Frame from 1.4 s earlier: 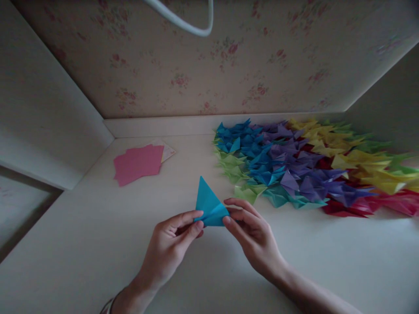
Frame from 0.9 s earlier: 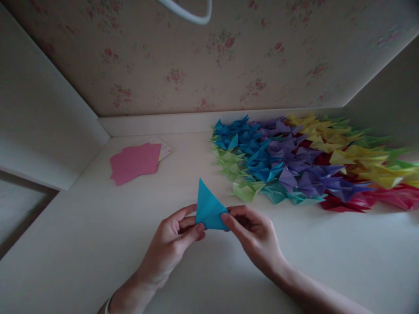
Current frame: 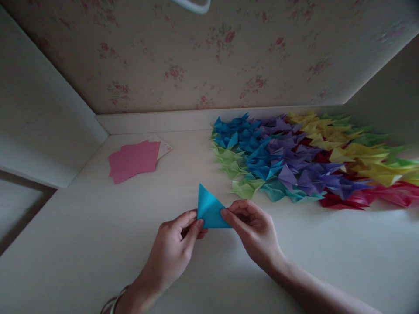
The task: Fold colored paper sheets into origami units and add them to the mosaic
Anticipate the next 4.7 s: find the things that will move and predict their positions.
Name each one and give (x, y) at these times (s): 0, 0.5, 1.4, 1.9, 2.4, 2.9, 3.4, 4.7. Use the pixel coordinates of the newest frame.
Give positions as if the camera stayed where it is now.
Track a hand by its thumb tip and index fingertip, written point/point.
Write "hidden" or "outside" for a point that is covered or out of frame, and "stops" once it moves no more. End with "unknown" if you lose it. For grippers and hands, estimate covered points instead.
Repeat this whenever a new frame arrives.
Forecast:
blue origami paper: (211, 211) (210, 213) (213, 217) (200, 207) (200, 206) (217, 221) (210, 234) (216, 233)
left hand: (206, 223)/(209, 224) (210, 225)/(210, 238) (212, 229)/(211, 240) (200, 213)/(199, 226) (196, 211)/(196, 225) (203, 219)/(202, 212) (220, 244)/(212, 232) (216, 247)/(216, 224)
right hand: (222, 210)/(229, 216) (222, 210)/(228, 216) (207, 234)/(211, 214) (222, 215)/(223, 208) (225, 207)/(227, 210) (220, 211)/(225, 229) (212, 230)/(202, 227) (221, 226)/(220, 197)

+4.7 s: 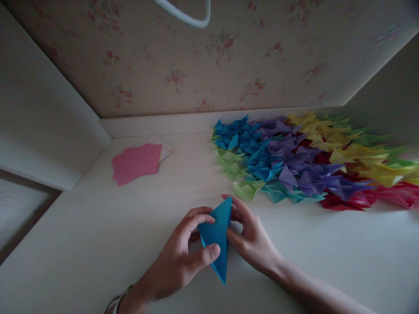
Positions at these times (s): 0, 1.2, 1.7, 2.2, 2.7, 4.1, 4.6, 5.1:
blue origami paper: (217, 234) (232, 245) (232, 247) (231, 248) (223, 239) (221, 234) (213, 225) (208, 226)
left hand: (217, 247)/(217, 224) (212, 238)/(221, 221) (215, 242)/(217, 227) (216, 241)/(218, 225) (207, 226)/(208, 215) (205, 219)/(208, 217) (201, 210)/(204, 219) (196, 209)/(196, 209)
right hand: (222, 227)/(220, 198) (224, 226)/(238, 189) (224, 232)/(238, 192) (223, 235)/(237, 193) (229, 226)/(252, 188) (222, 228)/(235, 195) (223, 248)/(231, 210) (219, 228)/(214, 231)

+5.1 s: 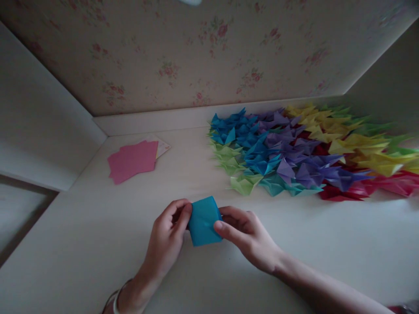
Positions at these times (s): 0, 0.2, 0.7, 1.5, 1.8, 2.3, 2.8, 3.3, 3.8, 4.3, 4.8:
blue origami paper: (205, 222) (202, 223) (210, 242) (216, 241) (216, 234) (219, 241) (219, 248) (220, 253) (215, 240) (215, 229) (208, 218)
left hand: (193, 205)/(193, 205) (191, 204)/(191, 201) (200, 213)/(201, 226) (204, 219)/(207, 224) (205, 217)/(208, 232) (207, 219)/(210, 230) (214, 230)/(213, 234) (222, 248)/(222, 250) (222, 251)/(214, 257) (224, 240)/(223, 269) (215, 234)/(214, 255)
right hand: (216, 223)/(211, 226) (211, 225)/(212, 237) (211, 220)/(216, 235) (212, 217)/(213, 229) (216, 212)/(215, 225) (215, 220)/(214, 229) (214, 218)/(218, 235) (210, 222)/(212, 236) (217, 211)/(217, 224) (219, 207)/(220, 217) (209, 235)/(216, 250)

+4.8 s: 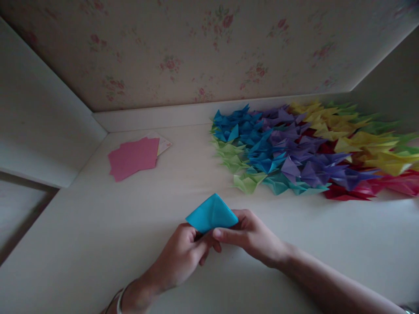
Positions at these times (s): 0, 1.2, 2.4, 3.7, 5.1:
blue origami paper: (212, 216) (222, 247) (216, 223) (216, 217) (212, 225)
left hand: (219, 233)/(217, 253) (214, 225)/(210, 244) (202, 222)/(209, 208) (211, 231)/(216, 214) (203, 238)/(217, 215)
right hand: (214, 235)/(221, 250) (217, 215)/(216, 226) (235, 206)/(217, 197) (220, 243)/(212, 212) (222, 231)/(215, 222)

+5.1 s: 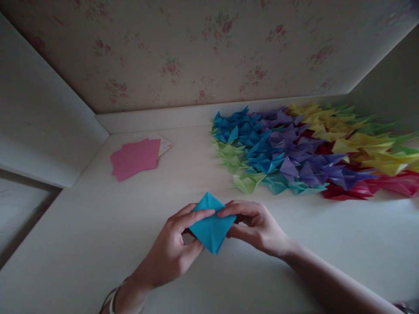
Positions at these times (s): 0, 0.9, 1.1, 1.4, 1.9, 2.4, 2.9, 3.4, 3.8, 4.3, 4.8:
blue origami paper: (212, 223) (207, 225) (215, 224) (220, 222) (220, 222) (221, 223) (218, 236) (219, 240) (213, 238) (212, 236) (211, 233)
left hand: (203, 236)/(217, 214) (210, 218)/(211, 233) (210, 221)/(214, 227) (211, 220)/(217, 223) (209, 220)/(212, 206) (208, 221)/(211, 207) (208, 218)/(211, 210) (209, 220)/(212, 215) (205, 214)/(206, 219) (201, 211)/(202, 220) (198, 210)/(200, 218)
right hand: (222, 229)/(215, 220) (219, 214)/(216, 222) (224, 210)/(221, 216) (229, 208)/(230, 215) (225, 205)/(233, 217) (225, 205)/(235, 220) (219, 215)/(227, 228) (217, 218)/(226, 231) (215, 219)/(221, 227) (216, 214)/(221, 223) (219, 208)/(217, 213)

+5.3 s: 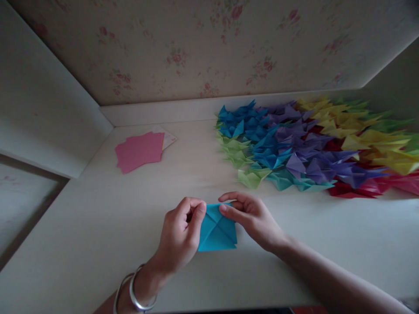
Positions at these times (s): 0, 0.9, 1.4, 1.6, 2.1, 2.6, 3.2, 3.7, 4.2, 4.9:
blue origami paper: (217, 226) (218, 227) (220, 226) (219, 224) (218, 218) (219, 206) (218, 205) (217, 216) (223, 232) (225, 228)
left hand: (204, 205)/(205, 212) (202, 207)/(205, 212) (204, 208)/(206, 212) (202, 207)/(204, 210) (201, 204)/(202, 206) (199, 200)/(197, 203) (205, 207)/(206, 207) (214, 227)/(214, 213) (215, 256)/(218, 224) (213, 233)/(222, 219)
right hand: (220, 205)/(218, 204) (215, 218)/(213, 206) (214, 216)/(216, 203) (213, 217)/(214, 198) (212, 228)/(213, 204) (214, 219)/(214, 203) (222, 213)/(222, 190) (234, 213)/(222, 213) (242, 246)/(232, 218) (242, 246)/(230, 226)

